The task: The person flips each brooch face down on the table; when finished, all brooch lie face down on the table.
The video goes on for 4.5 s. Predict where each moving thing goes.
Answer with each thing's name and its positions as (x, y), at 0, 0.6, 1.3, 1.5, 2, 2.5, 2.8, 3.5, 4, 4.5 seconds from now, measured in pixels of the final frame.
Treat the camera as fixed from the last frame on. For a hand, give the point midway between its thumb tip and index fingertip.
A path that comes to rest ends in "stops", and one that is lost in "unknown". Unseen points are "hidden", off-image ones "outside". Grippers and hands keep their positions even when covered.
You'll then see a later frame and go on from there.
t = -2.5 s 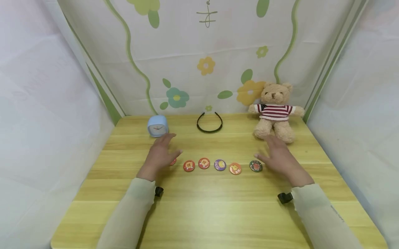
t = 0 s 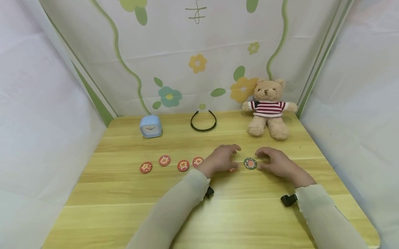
dark green floral brooch: (250, 163) (250, 163) (251, 165) (251, 165) (250, 160) (251, 161) (254, 162) (262, 163) stops
left hand: (241, 158) (247, 163) (251, 165) (252, 165) (251, 160) (250, 156) (252, 160) (260, 165) (260, 165) (256, 162)
right hand: (258, 161) (255, 165) (254, 166) (254, 166) (255, 160) (256, 159) (256, 163) (265, 163) stops

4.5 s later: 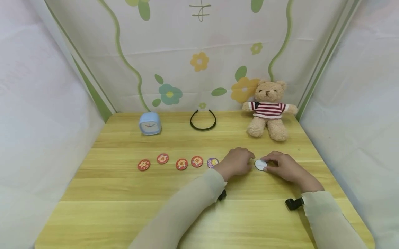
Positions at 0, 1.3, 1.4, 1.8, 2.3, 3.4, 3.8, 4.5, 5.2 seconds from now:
left hand: (255, 163) (238, 167) (239, 168) (242, 167) (242, 168) (241, 161) (242, 163) (241, 166) (234, 160)
right hand: (264, 165) (263, 164) (261, 163) (248, 167) (244, 168) (247, 163) stops

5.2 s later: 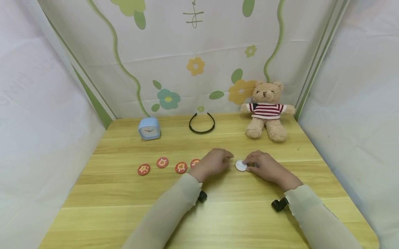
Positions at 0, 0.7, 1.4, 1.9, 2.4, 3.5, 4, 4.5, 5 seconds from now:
purple and yellow brooch: hidden (213, 166) (222, 167) (223, 167) (222, 166) (224, 162) (224, 164) stops
left hand: (232, 162) (211, 168) (220, 168) (220, 168) (221, 168) (222, 161) (222, 164) (222, 166) (223, 168)
right hand: (246, 167) (246, 167) (245, 167) (229, 168) (225, 169) (227, 163) (226, 165) stops

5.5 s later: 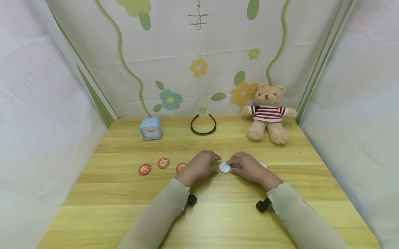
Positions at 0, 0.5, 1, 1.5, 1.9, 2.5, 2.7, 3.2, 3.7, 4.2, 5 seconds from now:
red brooch with pale and yellow design: hidden (198, 166) (203, 166) (206, 167) (206, 167) (206, 165) (206, 163) (206, 162) (206, 163) stops
left hand: (220, 165) (198, 165) (201, 168) (204, 168) (204, 168) (203, 167) (203, 164) (202, 162) (204, 164) (204, 165) (204, 169)
right hand: (228, 168) (229, 168) (228, 168) (219, 167) (208, 170) (208, 166) (208, 164) (211, 162) (209, 164) (208, 165) (209, 168)

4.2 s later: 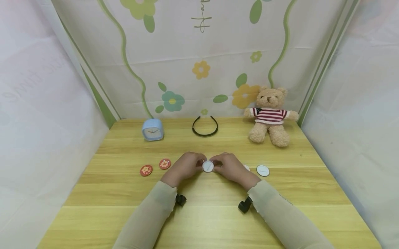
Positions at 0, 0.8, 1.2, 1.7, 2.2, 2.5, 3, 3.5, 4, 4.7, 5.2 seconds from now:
red brooch with gold design: hidden hidden hidden (184, 170) (186, 169) (190, 169) (191, 170) (191, 170) (191, 164) (191, 167) (191, 168)
left hand: (206, 166) (205, 171) (204, 168) (181, 165) (183, 169) (186, 170) (188, 170) (189, 171) (188, 165) (188, 167) (188, 168)
right hand: (210, 167) (211, 169) (211, 169) (211, 169) (211, 169) (210, 168) (195, 171) (193, 172) (194, 165) (194, 167) (193, 169)

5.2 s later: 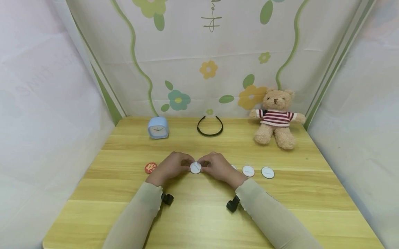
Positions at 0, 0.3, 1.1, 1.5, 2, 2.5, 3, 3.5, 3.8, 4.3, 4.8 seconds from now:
coral red round brooch: hidden hidden hidden (170, 162) (171, 162) (180, 167) (181, 167) (180, 168) (180, 165) stops
left hand: (193, 167) (192, 169) (184, 164) (169, 164) (169, 164) (178, 169) (178, 169) (178, 170) (177, 168) (177, 162) (177, 164)
right hand: (198, 168) (199, 169) (199, 170) (199, 170) (199, 170) (199, 169) (187, 169) (180, 171) (181, 168) (185, 162) (184, 165)

